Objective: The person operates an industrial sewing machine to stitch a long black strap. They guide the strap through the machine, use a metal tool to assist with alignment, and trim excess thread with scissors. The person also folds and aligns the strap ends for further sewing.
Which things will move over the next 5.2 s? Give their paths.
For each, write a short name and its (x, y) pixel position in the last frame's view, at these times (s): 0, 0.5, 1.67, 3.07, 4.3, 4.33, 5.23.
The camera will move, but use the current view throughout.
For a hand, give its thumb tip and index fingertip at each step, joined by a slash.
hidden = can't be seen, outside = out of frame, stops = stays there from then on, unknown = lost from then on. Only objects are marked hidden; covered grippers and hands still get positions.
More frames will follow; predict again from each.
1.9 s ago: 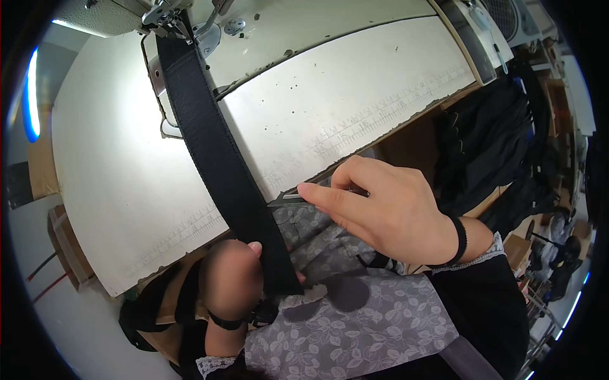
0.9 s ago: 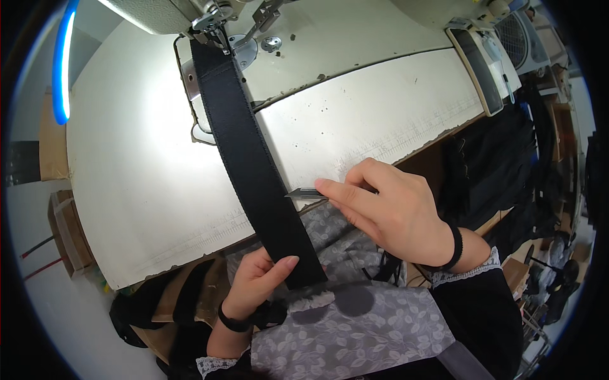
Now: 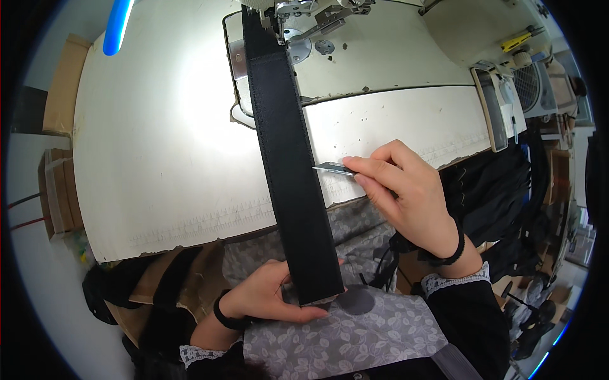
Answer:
long black fabric strap: (288, 161) (281, 151) (270, 166) (287, 163) (280, 162) (280, 164) (285, 159)
slim metal craft knife: (340, 169) (340, 167) (319, 85) (319, 86) (318, 107) (319, 107) (326, 132)
left hand: (321, 319)/(337, 262) (295, 229)/(320, 237) (292, 255)/(309, 271) (270, 163)/(301, 118) (289, 263)/(292, 232) (287, 271)/(286, 243) (309, 255)/(311, 266)
right hand: (362, 180)/(353, 164) (365, 175)/(354, 160) (344, 99)/(332, 84) (354, 106)/(341, 92) (341, 114)/(334, 102) (341, 114)/(334, 102) (351, 140)/(339, 128)

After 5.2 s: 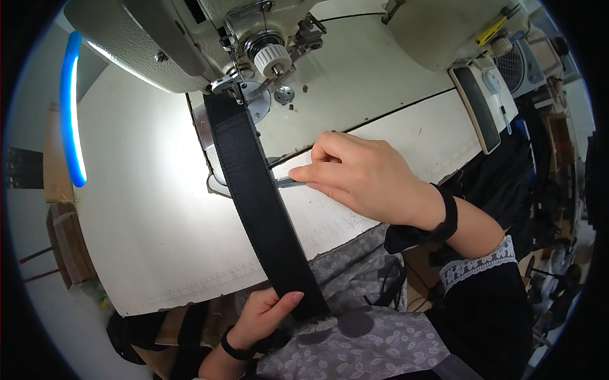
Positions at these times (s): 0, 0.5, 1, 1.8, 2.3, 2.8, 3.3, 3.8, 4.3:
slim metal craft knife: (289, 181) (294, 196) (303, 224) (314, 251) (321, 268) (329, 285) (319, 255) (287, 176) (271, 137)
left hand: (297, 293)/(302, 301) (293, 289)/(304, 290) (292, 286)/(304, 287) (291, 287)/(306, 287) (300, 294)/(311, 290) (302, 294)/(314, 291) (306, 300)/(320, 289) (307, 297)/(319, 295) (303, 304)/(310, 301)
right hand: (316, 184)/(301, 176) (321, 195)/(304, 188) (329, 223)/(311, 216) (338, 251)/(322, 245) (352, 269)/(340, 262) (357, 284)/(339, 280) (349, 257)/(329, 251) (308, 181)/(302, 170) (287, 137)/(284, 131)

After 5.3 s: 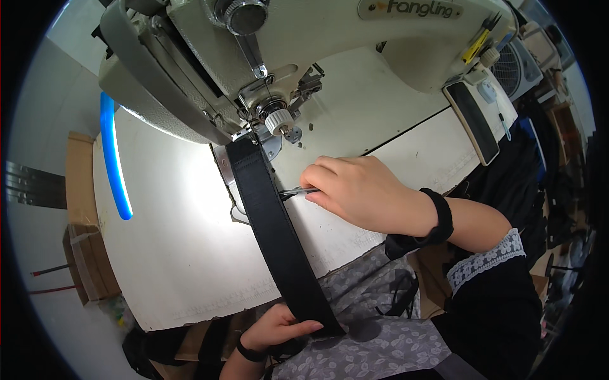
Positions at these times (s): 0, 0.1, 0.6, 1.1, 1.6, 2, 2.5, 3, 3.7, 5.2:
long black fabric strap: (275, 236) (275, 236) (274, 238) (273, 233) (278, 236) (278, 235) (277, 236) (276, 235) (266, 248) (276, 246)
slim metal craft knife: (303, 191) (296, 194) (295, 197) (282, 171) (282, 172) (282, 160) (278, 162) (278, 161) (356, 132) (360, 133)
left hand: (318, 325)/(326, 323) (317, 328)/(327, 324) (313, 326)/(328, 322) (317, 321)/(327, 319) (319, 320)/(328, 319) (318, 320)/(329, 319) (317, 322)/(327, 321) (310, 348)/(304, 341) (241, 205)/(259, 181) (265, 197)/(258, 184)
right hand: (313, 198)/(313, 188) (318, 200)/(314, 193) (314, 190)/(310, 188) (298, 169)/(290, 166) (299, 172)/(293, 167) (298, 164)/(292, 155) (296, 162)/(293, 158) (298, 161)/(291, 155) (297, 164)/(307, 165) (298, 164)/(305, 163)

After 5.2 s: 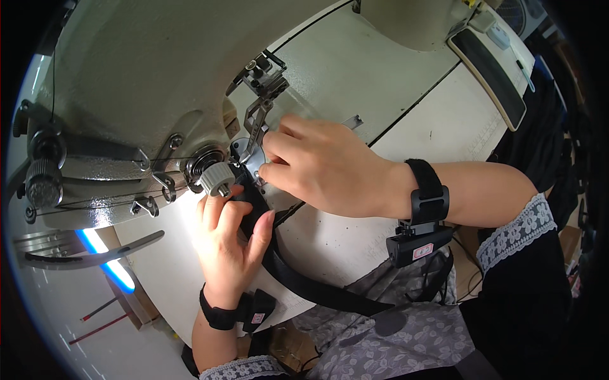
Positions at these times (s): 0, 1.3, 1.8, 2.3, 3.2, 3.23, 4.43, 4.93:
long black fabric strap: (282, 269) (273, 268) (282, 264) (291, 262) (292, 237) (291, 236) (279, 256) (299, 242)
slim metal craft knife: (351, 123) (370, 147) (365, 145) (373, 139) (322, 143) (318, 143) (373, 133) (381, 155)
left hand: (260, 218)/(248, 208) (244, 192)/(241, 191) (243, 206)/(244, 194) (259, 229)/(255, 210) (252, 208)/(237, 149) (252, 208)/(238, 148) (280, 276)/(294, 275) (304, 263)/(318, 261)
right hand: (284, 179)/(293, 175) (287, 180)/(292, 171) (282, 182)/(289, 176) (293, 178)/(298, 173) (292, 105)/(308, 138) (290, 104)/(309, 137) (345, 102)/(359, 135) (349, 131)/(358, 166)

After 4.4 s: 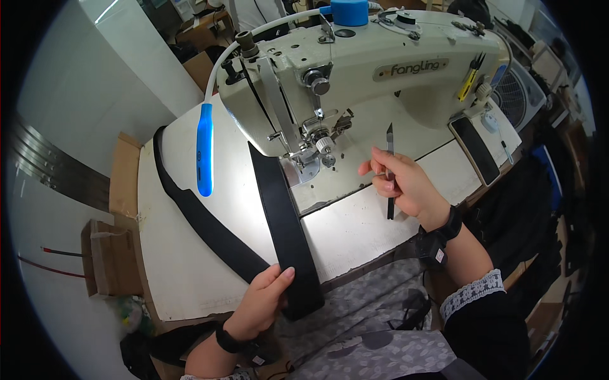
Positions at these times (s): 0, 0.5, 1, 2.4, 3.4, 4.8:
long black fabric strap: (293, 252) (315, 243) (310, 244) (313, 250) (303, 243) (302, 249)
slim metal craft knife: (390, 171) (393, 184) (358, 210) (311, 179) (310, 182) (311, 185)
left hand: (289, 268)/(299, 273) (315, 260)/(324, 264) (320, 277)/(305, 286) (304, 261)/(309, 223) (314, 312)/(297, 283) (318, 307)/(309, 298)
right hand: (378, 148)/(381, 170) (377, 164)/(377, 189) (364, 214)/(361, 207) (334, 183)/(330, 179) (323, 184)/(324, 180) (324, 186)/(322, 182)

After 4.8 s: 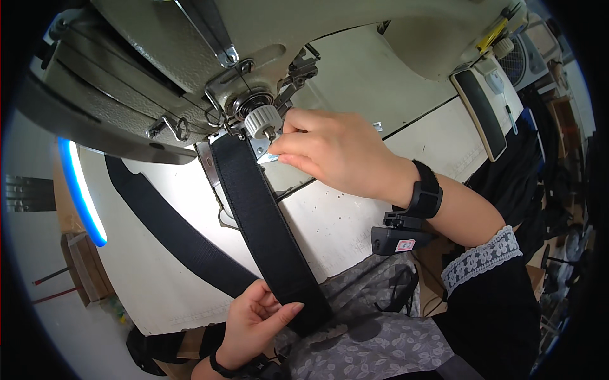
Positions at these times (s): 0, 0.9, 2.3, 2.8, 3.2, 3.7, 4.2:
long black fabric strap: (270, 237) (268, 236) (260, 235) (270, 232) (271, 225) stops
slim metal craft knife: (270, 158) (271, 158) (268, 161) (353, 227) (358, 244) (360, 245) (353, 243)
left hand: (298, 307)/(287, 297) (260, 265)/(254, 243) (280, 263)/(239, 232) (311, 306)/(295, 283) (300, 300)/(298, 279) stops
right hand: (287, 159)/(284, 152) (287, 160)/(283, 153) (286, 162)/(289, 155) (341, 238)/(319, 229) (349, 253)/(336, 248) (351, 254)/(339, 249) (342, 254)/(327, 249)

